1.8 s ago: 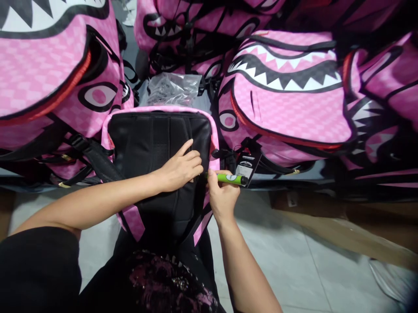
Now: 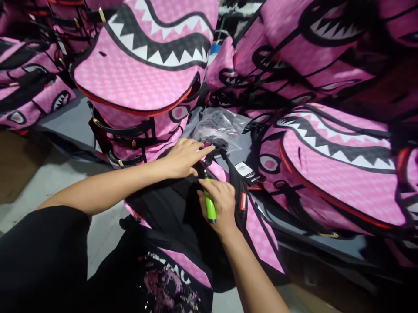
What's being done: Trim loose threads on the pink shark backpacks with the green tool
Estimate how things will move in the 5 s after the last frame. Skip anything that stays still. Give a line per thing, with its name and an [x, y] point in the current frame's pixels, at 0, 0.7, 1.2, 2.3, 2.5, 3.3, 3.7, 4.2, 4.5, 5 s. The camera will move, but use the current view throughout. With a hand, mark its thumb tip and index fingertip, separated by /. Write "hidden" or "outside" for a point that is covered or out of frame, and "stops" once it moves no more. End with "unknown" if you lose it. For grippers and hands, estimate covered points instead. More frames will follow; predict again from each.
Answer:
green thread-trimming tool: [209, 203] [219, 209] [220, 204] [213, 189] [215, 187] [208, 186] stops
pink shark backpack: [199, 217] [194, 212] [194, 209] [195, 207] [196, 207] [194, 203] stops
left hand: [198, 173]/[214, 148] [194, 183]/[222, 153] [200, 174]/[227, 161] [198, 171]/[216, 152] [196, 172]/[213, 149] [197, 169]/[211, 149] stops
right hand: [202, 192]/[200, 184] [207, 203]/[207, 188] [207, 196]/[209, 186] [204, 189]/[201, 182] [205, 185]/[200, 182] [205, 185]/[197, 182] [205, 187]/[196, 182] [207, 189]/[195, 184] [206, 186]/[196, 183] [203, 186]/[201, 182]

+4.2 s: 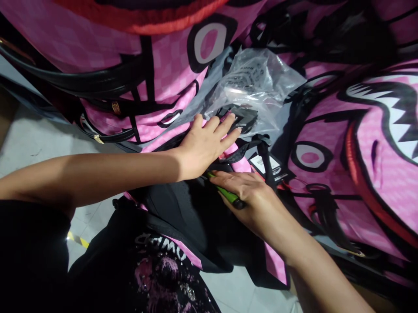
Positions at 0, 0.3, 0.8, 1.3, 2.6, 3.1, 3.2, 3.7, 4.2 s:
green thread-trimming tool: [227, 192] [233, 195] [231, 191] [224, 190] [208, 186] [197, 175] [192, 172] stops
pink shark backpack: [201, 204] [202, 205] [201, 204] [202, 209] [201, 212] [194, 207] [193, 208] [189, 205] [189, 203]
left hand: [209, 156]/[240, 129] [207, 155]/[240, 129] [210, 153]/[239, 129] [205, 155]/[239, 128] [173, 147]/[224, 116] [177, 138]/[223, 118] [177, 136]/[222, 118] stops
right hand: [223, 191]/[206, 182] [222, 188]/[208, 182] [218, 187]/[215, 179] [215, 185]/[213, 178] [199, 183]/[195, 172] [186, 170]/[185, 161] stops

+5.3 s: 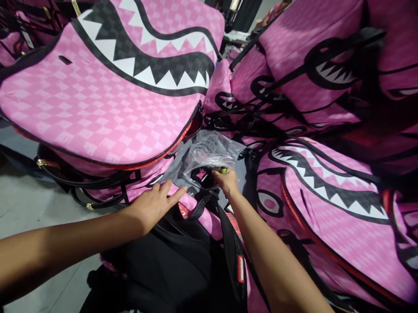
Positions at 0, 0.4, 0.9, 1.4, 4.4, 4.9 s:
green thread-trimming tool: [223, 171] [223, 171] [235, 183] [258, 286] hidden hidden
pink shark backpack: [180, 261] [175, 267] [178, 275] outside [177, 280] hidden
small black card: [206, 176] [209, 175] [219, 174] [202, 239] hidden hidden
left hand: [150, 202]/[184, 188] [152, 202]/[184, 187] [149, 202]/[183, 187] [195, 239]/[196, 241] [146, 222]/[141, 194] outside/[276, 206]
right hand: [208, 172]/[212, 172] [211, 174]/[214, 175] [226, 179]/[226, 177] [212, 248]/[213, 240] unknown

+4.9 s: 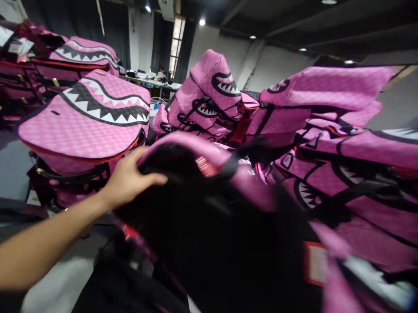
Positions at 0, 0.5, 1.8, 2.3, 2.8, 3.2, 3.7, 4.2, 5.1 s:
green thread-trimming tool: hidden hidden [178, 178] [167, 193] [200, 212] [202, 272] [265, 274] [206, 237] [205, 218]
pink shark backpack: [219, 230] [268, 158] [257, 172] stops
pink shark backpack: [91, 117] [91, 117] [93, 128] [120, 179] [154, 245] [145, 251] [160, 220] [158, 209] [159, 201]
left hand: [167, 176]/[160, 155] [173, 170]/[174, 160] [137, 155]/[136, 130] unknown

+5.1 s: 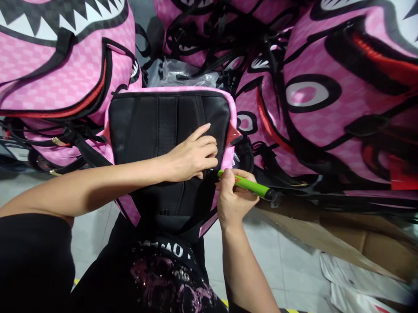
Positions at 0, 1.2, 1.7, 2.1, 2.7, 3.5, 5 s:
green thread-trimming tool: [248, 185] [248, 172] [251, 177] [251, 177] [248, 176] [194, 219] [198, 183]
pink shark backpack: [170, 158] [170, 147] [173, 146] [172, 148] [177, 180] [171, 233] [177, 198]
left hand: [205, 171]/[209, 164] [209, 163]/[207, 164] [210, 164]/[208, 163] [209, 163]/[208, 162] [201, 163]/[206, 144] [164, 195]/[165, 187] [174, 159]/[198, 130]
right hand: [227, 168]/[226, 172] [222, 162]/[222, 168] [226, 163]/[226, 170] [225, 164]/[225, 170] [224, 168]/[225, 170] [183, 202]/[171, 193] [184, 184]/[180, 178]

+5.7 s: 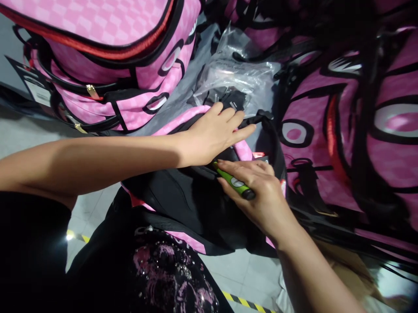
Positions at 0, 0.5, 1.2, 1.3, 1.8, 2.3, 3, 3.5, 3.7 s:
green thread-trimming tool: [234, 181] [238, 182] [233, 182] [226, 178] [226, 178] [229, 182] [211, 175] [208, 171] [210, 174]
pink shark backpack: [201, 187] [201, 183] [200, 182] [197, 181] [196, 181] [198, 183] [202, 200] [201, 195] [197, 192]
left hand: [219, 146]/[255, 126] [218, 149]/[257, 128] [217, 144]/[254, 126] [218, 144]/[254, 126] [217, 145]/[253, 126] [217, 144]/[254, 125] [182, 152]/[237, 108] [183, 137]/[232, 112] [183, 135]/[230, 113]
right hand: [221, 177]/[216, 166] [220, 178]/[213, 167] [216, 174]/[217, 166] [215, 172]/[216, 165] [215, 171]/[215, 166] [216, 171]/[217, 167] [198, 168]/[199, 159] [198, 167]/[200, 158] [196, 164]/[198, 155]

